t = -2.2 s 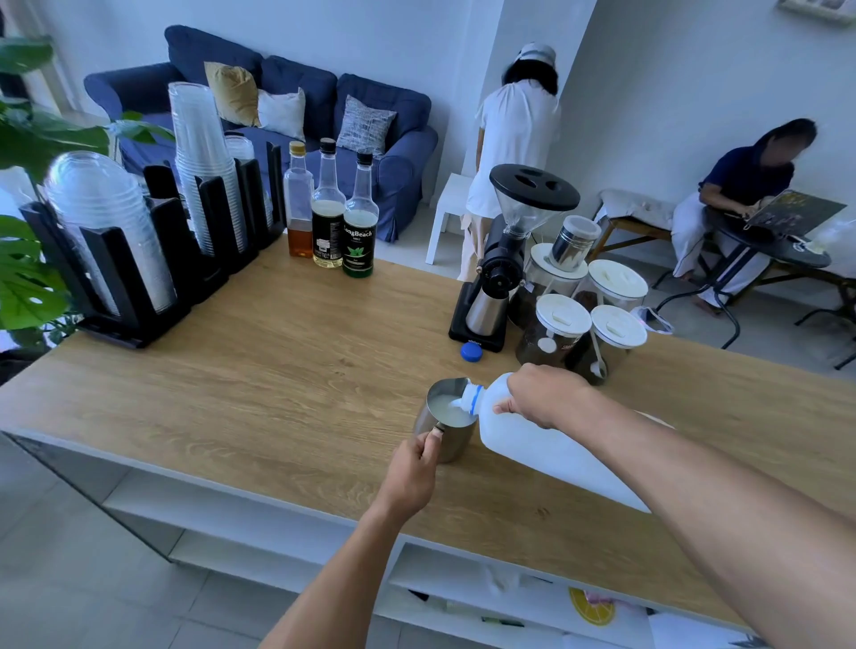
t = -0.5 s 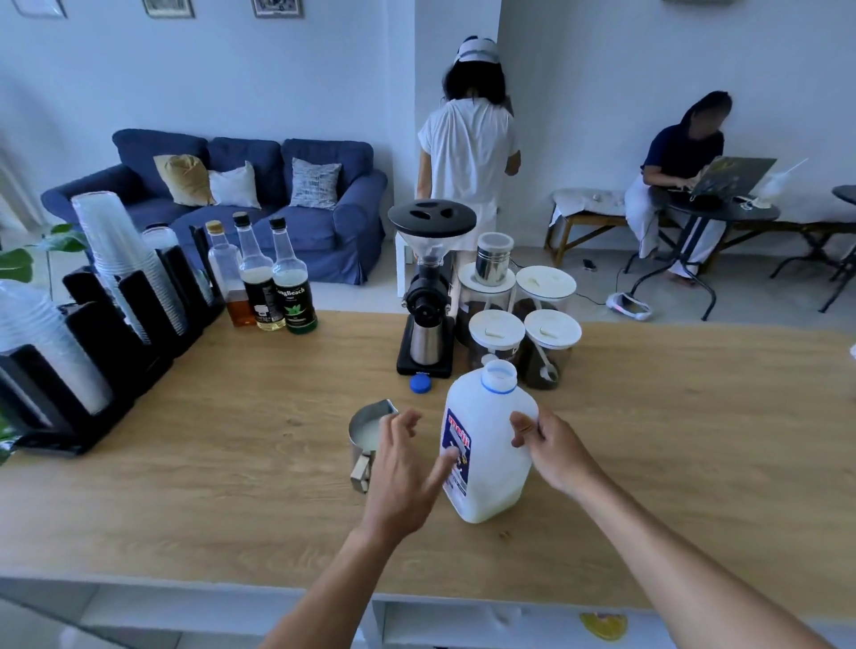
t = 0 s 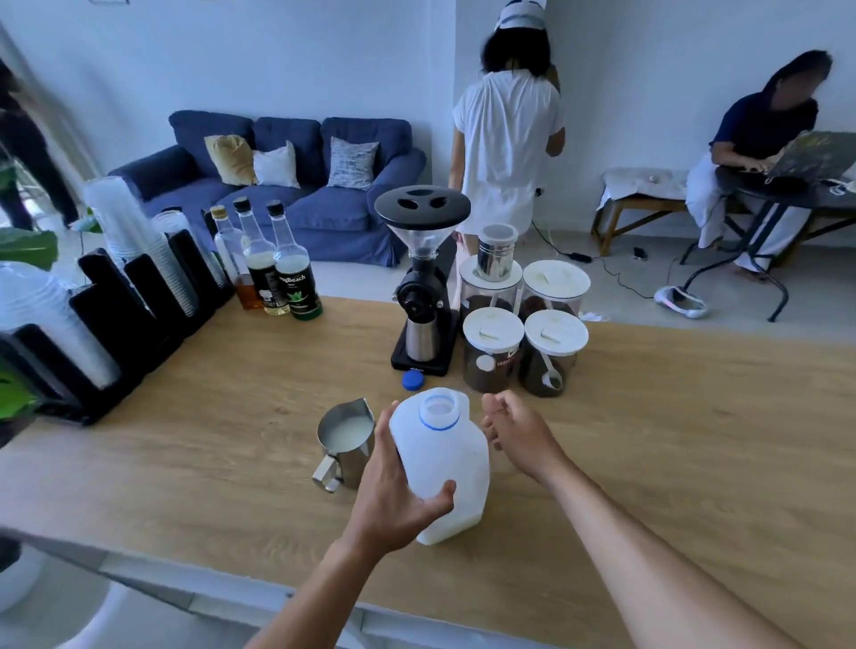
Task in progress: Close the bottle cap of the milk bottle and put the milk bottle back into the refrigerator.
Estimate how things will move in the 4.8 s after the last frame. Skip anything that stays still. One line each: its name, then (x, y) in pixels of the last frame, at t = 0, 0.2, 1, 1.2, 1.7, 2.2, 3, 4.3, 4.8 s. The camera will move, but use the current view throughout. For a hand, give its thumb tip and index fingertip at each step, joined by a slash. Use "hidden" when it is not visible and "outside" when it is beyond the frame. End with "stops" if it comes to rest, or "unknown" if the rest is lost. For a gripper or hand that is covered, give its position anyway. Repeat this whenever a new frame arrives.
white plastic milk bottle: (444, 466) (431, 464) (425, 446) (423, 446) (433, 445) (434, 451) stops
blue bottle cap: (413, 380) (413, 380) (410, 392) (419, 395) (439, 333) (425, 384) (427, 386) (425, 384) (419, 387)
left hand: (453, 485)/(400, 398) (442, 488)/(383, 406) (441, 473)/(388, 403) (441, 468)/(390, 399) (444, 456)/(390, 391) (450, 463)/(377, 393) (447, 462)/(385, 388) (444, 448)/(391, 382) (442, 450)/(387, 389)
right hand: (483, 391)/(483, 416) (448, 398)/(448, 401) (413, 394)/(416, 388) (421, 395)/(426, 390) (443, 342)/(431, 327) (427, 398)/(400, 362) (415, 400)/(402, 369) (405, 397)/(414, 365) (397, 398)/(422, 372)

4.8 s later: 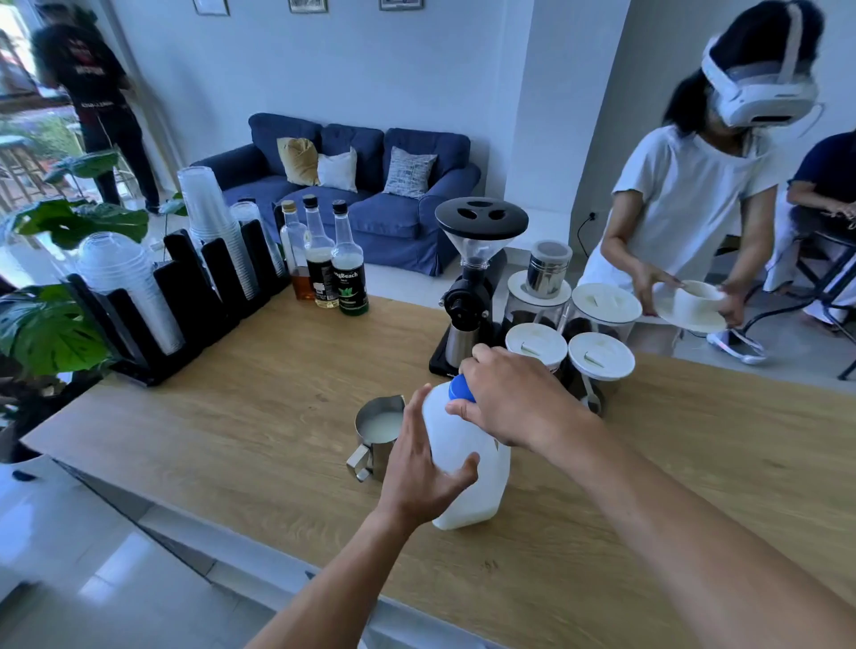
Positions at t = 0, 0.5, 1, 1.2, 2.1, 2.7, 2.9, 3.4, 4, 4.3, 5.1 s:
white plastic milk bottle: (468, 459) (468, 463) (464, 464) (457, 462) outside hidden hidden hidden hidden hidden hidden
blue bottle cap: (461, 388) (458, 387) (468, 392) (479, 400) outside hidden hidden hidden hidden hidden hidden
left hand: (476, 454)/(429, 386) (478, 455)/(431, 385) (475, 464)/(435, 387) (460, 486)/(450, 414) outside unknown
right hand: (441, 394)/(467, 374) (440, 382)/(466, 375) (441, 389)/(465, 368) (479, 412)/(497, 397) outside unknown

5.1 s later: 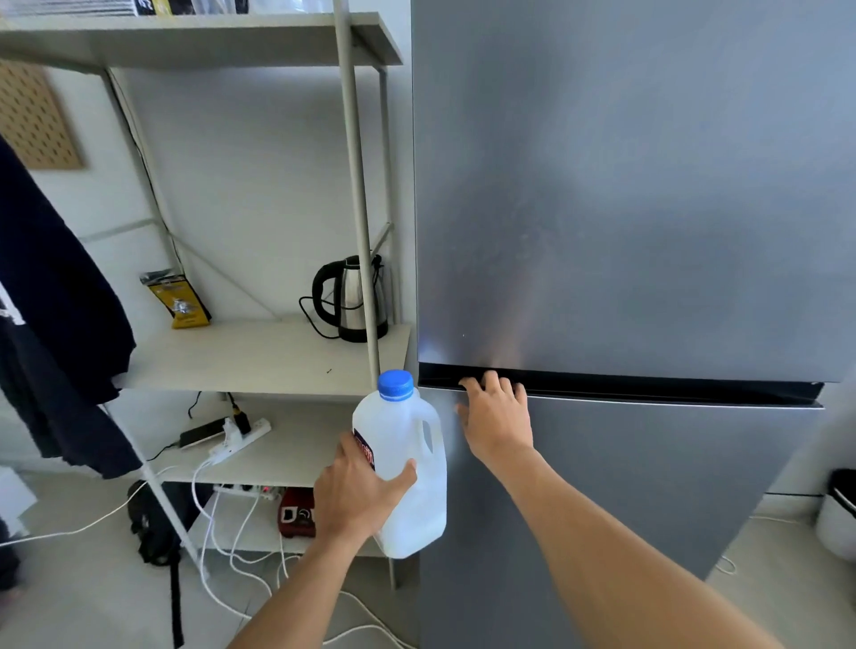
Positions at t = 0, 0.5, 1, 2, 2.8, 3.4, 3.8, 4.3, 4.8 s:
white plastic milk bottle: (403, 468) (365, 508) (417, 599) outside outside outside outside outside outside
blue bottle cap: (395, 384) (356, 415) (422, 489) outside outside outside outside outside outside
grey lower refrigerator door: (609, 515) (607, 558) (637, 607) outside outside outside stops
left hand: (411, 459)/(365, 443) (372, 494)/(323, 480) (429, 571)/(360, 553) outside outside outside outside outside outside
right hand: (463, 399)/(465, 376) (482, 461)/(481, 448) (569, 615)/(565, 591) outside outside outside outside outside outside

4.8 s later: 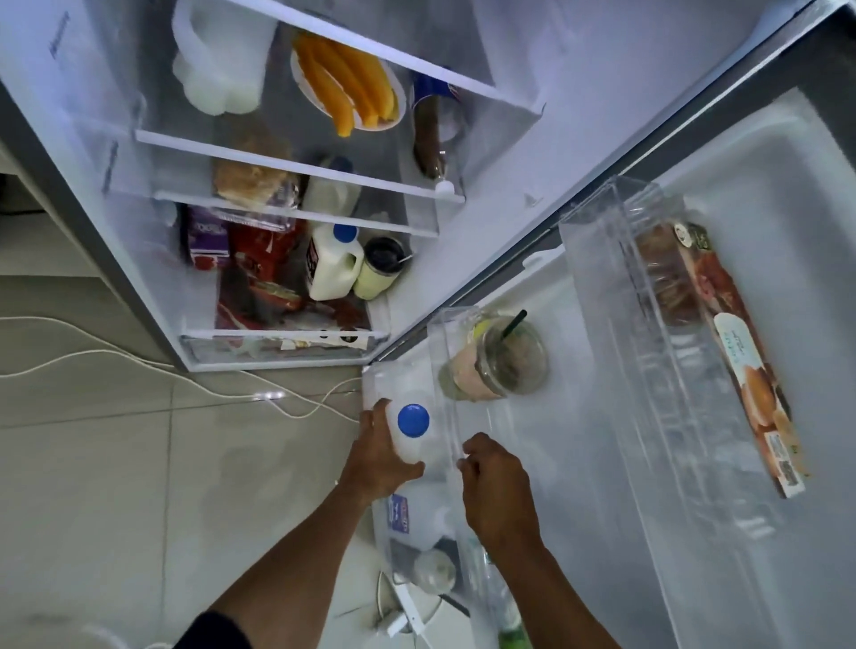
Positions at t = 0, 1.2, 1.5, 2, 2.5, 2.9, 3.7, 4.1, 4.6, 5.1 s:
white plastic milk bottle: (415, 435) (430, 452) (423, 465) (423, 465) hidden hidden hidden hidden hidden hidden
blue bottle cap: (413, 420) (441, 446) (455, 469) hidden hidden hidden hidden hidden hidden hidden
grey lower refrigerator door: (655, 428) (655, 428) (655, 428) (740, 552) (743, 643) (741, 627) outside outside (472, 280) (424, 220)
left hand: (432, 471)/(393, 405) (416, 461)/(415, 403) (427, 433)/(421, 420) (445, 544)/(445, 521) outside/(765, 622) outside outside unknown
right hand: (466, 457)/(463, 455) (473, 470)/(467, 470) (486, 471)/(477, 470) (555, 633)/(533, 597) outside outside unknown

